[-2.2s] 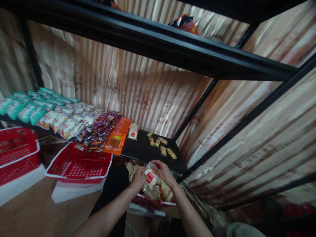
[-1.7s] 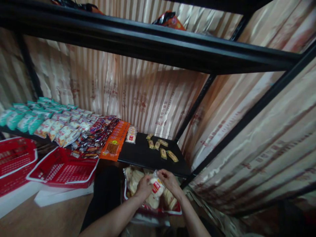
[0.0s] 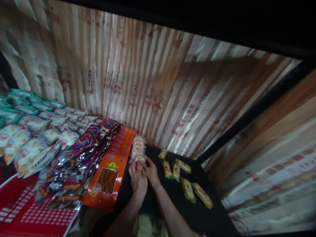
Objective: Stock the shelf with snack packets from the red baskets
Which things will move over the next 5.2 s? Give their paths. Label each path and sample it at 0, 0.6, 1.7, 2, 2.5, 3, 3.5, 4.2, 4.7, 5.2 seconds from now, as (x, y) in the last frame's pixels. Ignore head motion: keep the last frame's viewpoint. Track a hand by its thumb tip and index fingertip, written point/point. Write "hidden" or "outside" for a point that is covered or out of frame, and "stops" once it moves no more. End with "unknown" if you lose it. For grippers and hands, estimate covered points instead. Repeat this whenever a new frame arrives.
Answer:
round white cake packet with red label: hidden hidden hidden hidden hidden hidden outside outside outside (155, 206)
left hand: (141, 170)/(141, 162) (141, 166)/(139, 160) (138, 164)/(138, 159) (138, 163)/(137, 158) (137, 163)/(136, 158) (154, 188)/(160, 182) outside outside outside (145, 203)/(145, 198)
right hand: (141, 161)/(143, 157) (143, 158)/(144, 156) (150, 141)/(143, 140) (150, 140)/(142, 140) (150, 143)/(145, 142) (180, 205)/(177, 195) outside outside outside (162, 213)/(162, 205)

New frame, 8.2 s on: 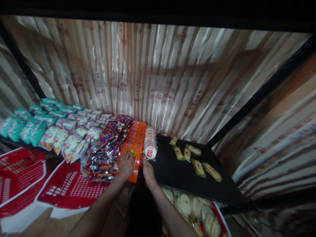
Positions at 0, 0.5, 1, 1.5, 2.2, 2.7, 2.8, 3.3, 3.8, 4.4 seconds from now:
round white cake packet with red label: hidden hidden hidden (185, 232) (192, 225) (187, 202) (181, 197) (166, 178) (156, 165) (150, 158)
left hand: (134, 158)/(134, 153) (134, 159)/(133, 153) (143, 162)/(144, 157) (181, 224)/(182, 214) (194, 232)/(190, 218) (181, 205)/(183, 204) (175, 195)/(177, 196) (164, 175)/(161, 168) (153, 162)/(152, 153) (149, 170)/(151, 162)
right hand: (145, 158)/(139, 158) (144, 157)/(138, 157) (175, 179)/(170, 173) (191, 219)/(188, 209) (197, 216)/(195, 210) (195, 196)/(191, 200) (191, 193)/(189, 197) (172, 183)/(170, 185) (159, 165)/(158, 165) (154, 159)/(155, 156)

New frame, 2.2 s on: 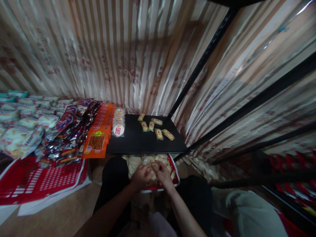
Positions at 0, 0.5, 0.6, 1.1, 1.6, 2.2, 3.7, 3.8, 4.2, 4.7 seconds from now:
round white cake packet with red label: (152, 171) (146, 158) (142, 155) (130, 145) (123, 138) (119, 134) stops
left hand: (151, 174)/(151, 168) (139, 160)/(143, 159) (135, 155)/(138, 155) (127, 143)/(125, 139) (119, 136)/(119, 128) (117, 144)/(119, 137) unknown
right hand: (154, 164)/(154, 162) (150, 151)/(148, 155) (147, 150)/(146, 153) (133, 147)/(133, 149) (125, 137)/(125, 138) (122, 133)/(123, 131) (150, 172)/(150, 161) (150, 172)/(149, 161) (150, 173)/(149, 165) (157, 162)/(153, 160)

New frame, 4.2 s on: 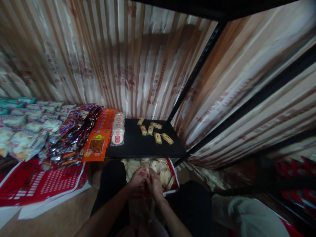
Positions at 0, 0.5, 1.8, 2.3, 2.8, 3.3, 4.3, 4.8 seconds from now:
round white cake packet with red label: (148, 174) (148, 168) (118, 142) (118, 138) stops
left hand: (147, 176)/(147, 170) (142, 174)/(144, 166) (118, 150)/(119, 142) (118, 148)/(119, 140) (118, 145)/(119, 138) (125, 149)/(127, 144) (135, 174)/(136, 168) unknown
right hand: (148, 177)/(148, 169) (154, 165)/(151, 164) (122, 141)/(123, 139) (121, 139)/(123, 133) (120, 137)/(123, 132) (128, 147)/(129, 142) (138, 165)/(137, 160) (135, 165)/(134, 165)

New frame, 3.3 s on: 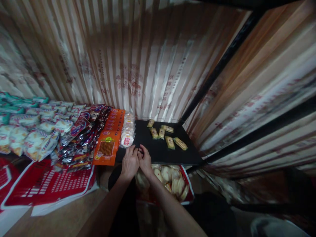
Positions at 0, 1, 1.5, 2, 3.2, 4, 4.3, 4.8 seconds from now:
round white cake packet with red label: hidden hidden (146, 175) (153, 177) (146, 121) (141, 118) stops
small yellow oblong snack packet: (151, 123) (151, 123) (151, 123) (151, 123) hidden (158, 123) (163, 126) (163, 126)
left hand: (136, 154)/(138, 149) (146, 181)/(146, 175) unknown
right hand: (139, 152)/(140, 146) (149, 171)/(147, 166) (146, 171)/(144, 171) (159, 174)/(154, 173) (148, 121)/(147, 122) (144, 116)/(144, 118) (143, 116)/(143, 118) (145, 118)/(146, 118)

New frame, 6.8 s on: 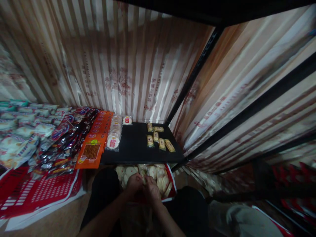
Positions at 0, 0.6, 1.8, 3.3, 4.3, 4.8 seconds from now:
round white cake packet with red label: (143, 178) (146, 165) (131, 127) (127, 122) stops
left hand: (143, 180)/(142, 181) (139, 167)/(141, 163) (132, 137)/(130, 130) (130, 134)/(130, 128) (148, 179)/(151, 174) unknown
right hand: (145, 184)/(143, 178) (152, 166)/(150, 164) (136, 128)/(136, 128) (132, 123)/(132, 123) (156, 171)/(154, 169) (150, 179)/(147, 173)

